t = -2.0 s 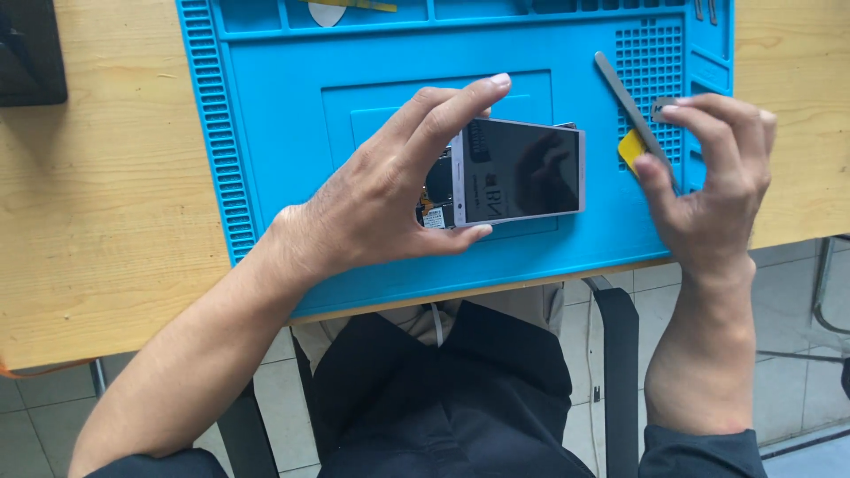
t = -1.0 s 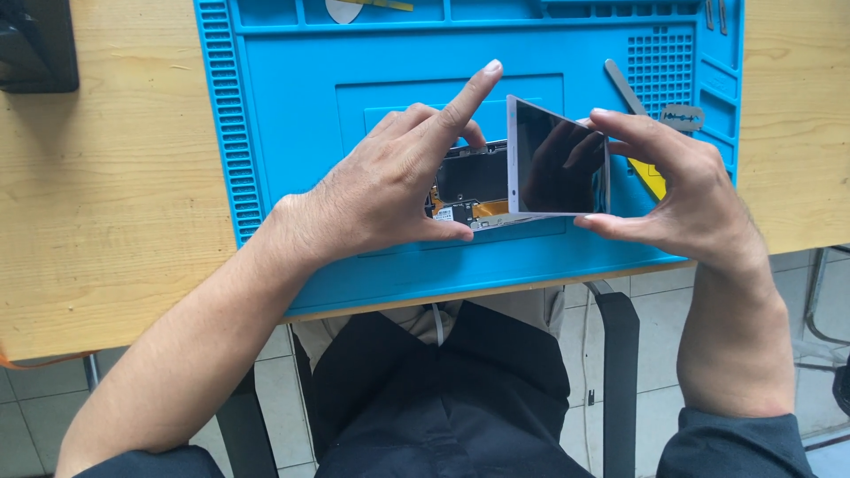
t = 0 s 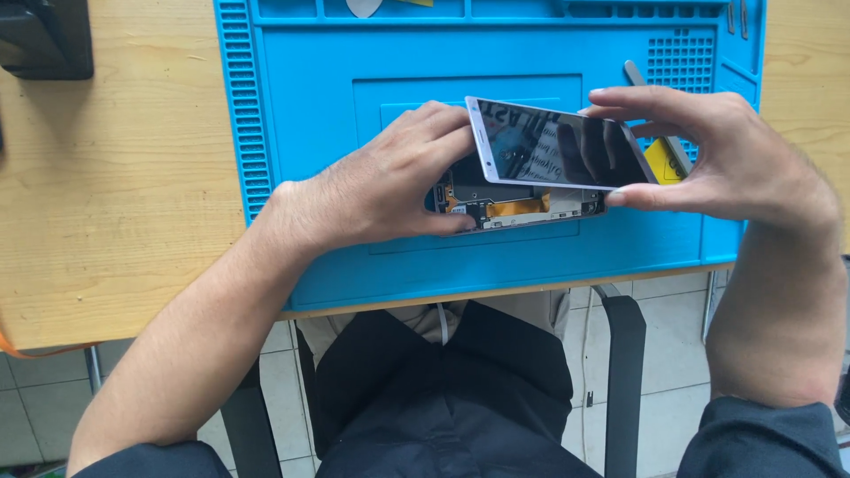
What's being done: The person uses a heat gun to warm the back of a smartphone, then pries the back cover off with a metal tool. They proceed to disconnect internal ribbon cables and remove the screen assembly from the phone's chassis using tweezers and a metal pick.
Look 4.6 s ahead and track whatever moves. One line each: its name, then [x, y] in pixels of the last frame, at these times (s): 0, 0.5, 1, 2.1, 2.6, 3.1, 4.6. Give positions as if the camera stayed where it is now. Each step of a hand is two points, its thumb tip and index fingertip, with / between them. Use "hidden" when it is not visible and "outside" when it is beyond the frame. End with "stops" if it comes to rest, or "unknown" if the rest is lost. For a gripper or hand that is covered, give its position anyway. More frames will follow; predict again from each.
phone screen assembly with lilac bezel: [560, 146] [528, 154] [529, 167] [533, 177] [540, 179] [547, 158] [559, 133]
open phone chassis: [518, 189] [519, 189] [520, 188] [530, 197] [536, 197] [561, 169] [548, 155]
metal tweezers: [660, 122] [660, 122] [660, 122] [836, 64] [665, 265] [681, 169] [702, 243]
left hand: [472, 224]/[502, 134] [474, 204]/[484, 95] [467, 218]/[498, 96] [464, 246]/[451, 133] [501, 273]/[450, 195] [555, 322]/[516, 241] [533, 221]/[578, 146]
right hand: [621, 202]/[595, 99] [571, 210]/[570, 104] [561, 225]/[581, 124] [812, 83]/[817, 77] [654, 278]/[636, 289] [686, 177]/[656, 174] [656, 242]/[667, 224]

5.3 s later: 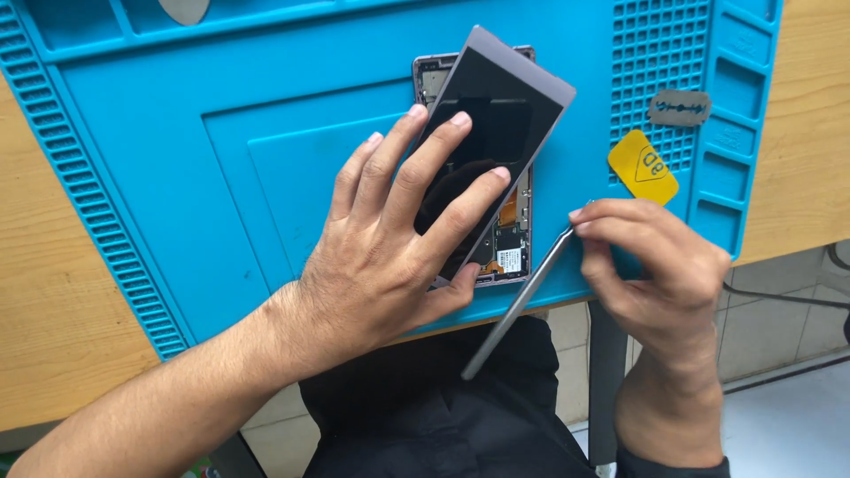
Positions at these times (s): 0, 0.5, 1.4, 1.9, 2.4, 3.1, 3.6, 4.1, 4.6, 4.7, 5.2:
metal tweezers: [527, 291] [701, 334] [646, 326] [635, 322] [638, 310] [618, 339] [620, 330] [637, 307] [662, 289] [667, 296] [677, 313]
left hand: [469, 253]/[500, 175] [474, 256]/[499, 177] [469, 253]/[501, 171] [471, 249]/[500, 167] [473, 248]/[504, 167] [472, 248]/[502, 166] [474, 253]/[497, 162] [473, 256]/[496, 161] [474, 258]/[489, 150] [473, 256]/[488, 148] [456, 248]/[482, 147]
right hand: [584, 230]/[581, 230] [635, 256]/[646, 246] [547, 263]/[539, 256] [546, 257]/[531, 257] [541, 257]/[529, 254] [537, 285]/[546, 284] [538, 274]/[543, 273] [540, 265]/[550, 260] [563, 264]/[578, 253] [576, 265]/[598, 255] [611, 285]/[599, 260]

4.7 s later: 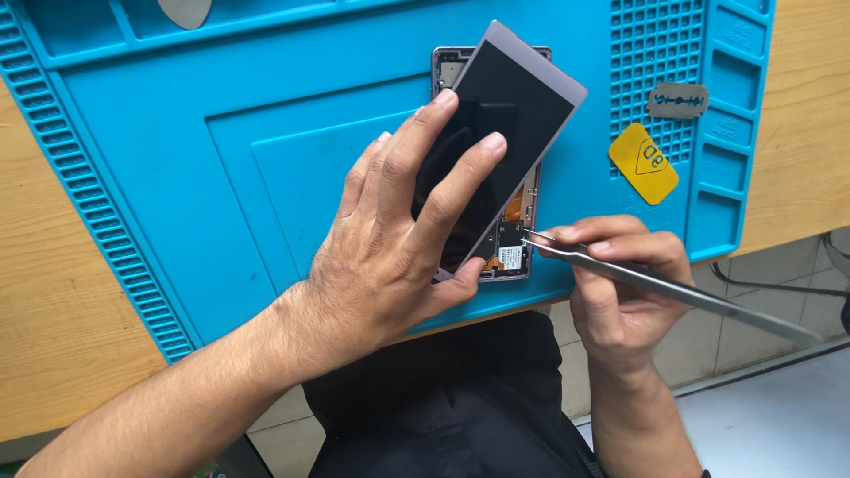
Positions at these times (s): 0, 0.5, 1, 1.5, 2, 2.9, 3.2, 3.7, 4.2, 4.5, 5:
metal tweezers: [671, 288] [681, 304] [664, 301] [605, 306] [687, 371] [639, 305] [625, 306] [648, 267] [663, 267] [675, 286] [614, 422]
left hand: [477, 253]/[493, 147] [461, 246]/[487, 146] [469, 242]/[498, 153] [472, 243]/[498, 151] [470, 244]/[493, 153] [482, 249]/[500, 150] [483, 252]/[500, 152] [485, 255]/[503, 149] [483, 259]/[494, 138] [496, 249]/[515, 195] [506, 440]/[507, 441]
right hand: [580, 260]/[602, 250] [615, 279]/[603, 254] [634, 305]/[605, 254] [548, 283]/[554, 245] [629, 366]/[600, 343] [580, 279]/[552, 260] [561, 280]/[548, 254] [568, 253]/[552, 233] [593, 244]/[574, 229] [625, 278]/[602, 245] [612, 425]/[566, 403]

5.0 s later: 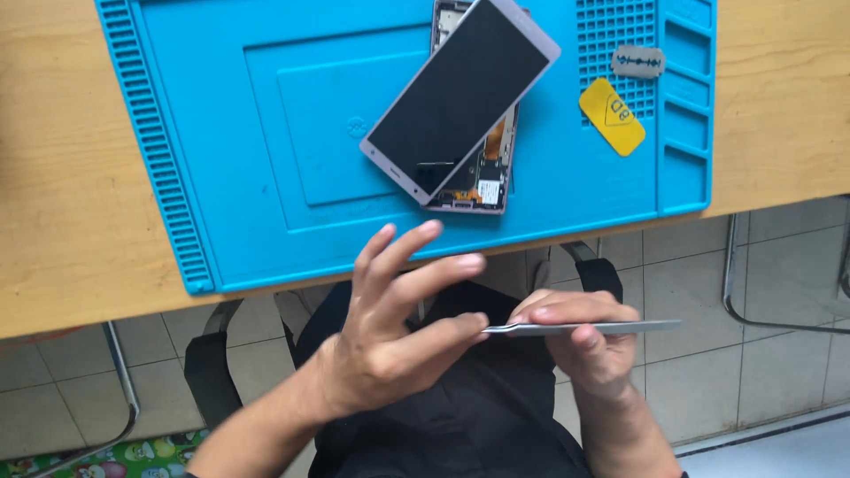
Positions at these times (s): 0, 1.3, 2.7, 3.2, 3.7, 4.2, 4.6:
metal tweezers: [582, 328] [607, 194] [590, 217] [553, 229] [567, 228] [548, 233] [556, 233]
left hand: [476, 324]/[477, 325] [492, 202]/[503, 178] [500, 199]/[505, 179] [502, 210]/[505, 181] stops
right hand: [579, 329]/[539, 316] [547, 186]/[539, 166] [533, 191]/[526, 176] [523, 208]/[521, 193] [528, 202]/[522, 185] [521, 208]/[514, 192] [524, 207]/[516, 191]

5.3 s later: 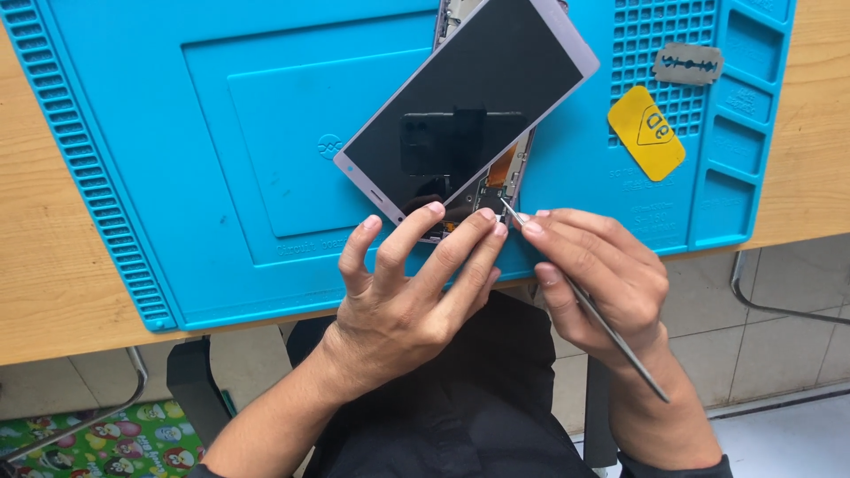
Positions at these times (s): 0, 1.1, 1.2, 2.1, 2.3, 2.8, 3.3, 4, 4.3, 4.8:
metal tweezers: [584, 300] [532, 297] [530, 301] [527, 304] [545, 325] [534, 302] [522, 299] [513, 293] [510, 291] [545, 299]
left hand: [497, 263]/[501, 228] [480, 257]/[495, 235] [487, 255]/[496, 236] [507, 175]/[499, 187] [482, 212]/[480, 212] [469, 231]/[464, 222] [469, 225]/[464, 225] [476, 221]/[469, 230] [474, 218]/[462, 241] [466, 218]/[461, 239]
right hand: [538, 262]/[525, 230] [512, 271]/[507, 235] [507, 273]/[505, 233] [506, 279]/[505, 239] [511, 275]/[509, 254] [501, 268]/[499, 245] [497, 262]/[493, 245] [498, 269]/[487, 238] [493, 264]/[482, 242] [522, 278]/[502, 237]

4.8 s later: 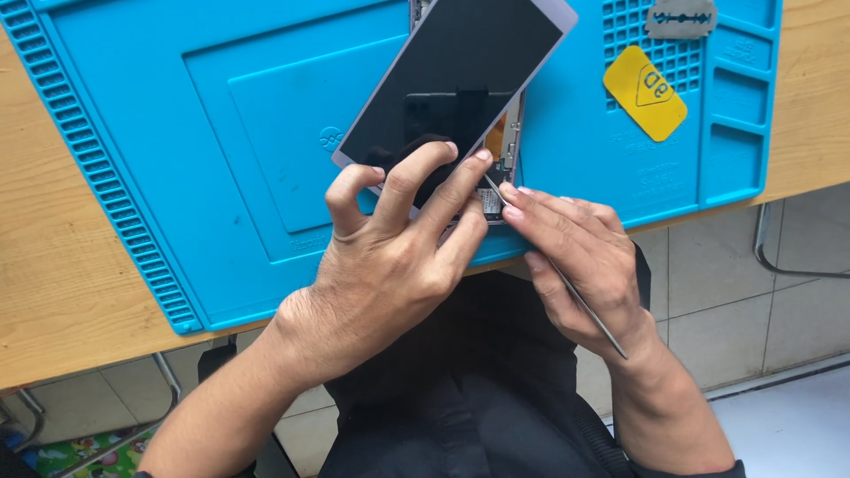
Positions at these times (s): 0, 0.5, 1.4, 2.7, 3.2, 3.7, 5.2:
metal tweezers: [555, 268] [587, 261] [546, 273] [631, 190] [629, 164] [731, 146] [753, 276]
left hand: [469, 194]/[466, 215] [482, 211]/[468, 213] [468, 203]/[466, 200] [469, 208]/[468, 201] [476, 209]/[467, 200] [473, 207]/[461, 204] [535, 222]/[485, 211]
right hand: [531, 251]/[507, 211] [543, 246]/[519, 205] [524, 253]/[504, 219] [572, 186]/[535, 171] [576, 168]/[531, 156] [766, 135]/[700, 119] [627, 249]/[645, 231]

